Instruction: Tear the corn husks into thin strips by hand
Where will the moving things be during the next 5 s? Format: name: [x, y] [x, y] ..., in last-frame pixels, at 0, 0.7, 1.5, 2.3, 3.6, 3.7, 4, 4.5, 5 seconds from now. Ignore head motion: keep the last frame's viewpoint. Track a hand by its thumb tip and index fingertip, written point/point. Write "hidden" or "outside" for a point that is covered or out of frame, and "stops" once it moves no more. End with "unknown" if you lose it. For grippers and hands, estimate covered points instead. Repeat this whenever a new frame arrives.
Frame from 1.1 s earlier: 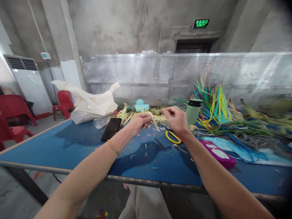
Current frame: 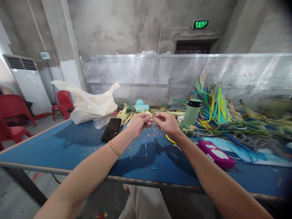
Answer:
left hand: [152, 118]/[151, 118] [154, 120]/[155, 120] [156, 117]/[155, 120] [155, 116]/[156, 118] [157, 119]/[155, 123] [157, 119]/[155, 123] [157, 118]/[156, 122] [157, 121]/[154, 124] [158, 124]/[155, 127]
right hand: [153, 118]/[153, 120] [152, 118]/[154, 120] [153, 118]/[154, 122] [156, 115]/[154, 113] [156, 114]/[159, 119] [156, 115]/[159, 119] [157, 114]/[159, 118] [156, 115]/[158, 119] [155, 116]/[157, 121]

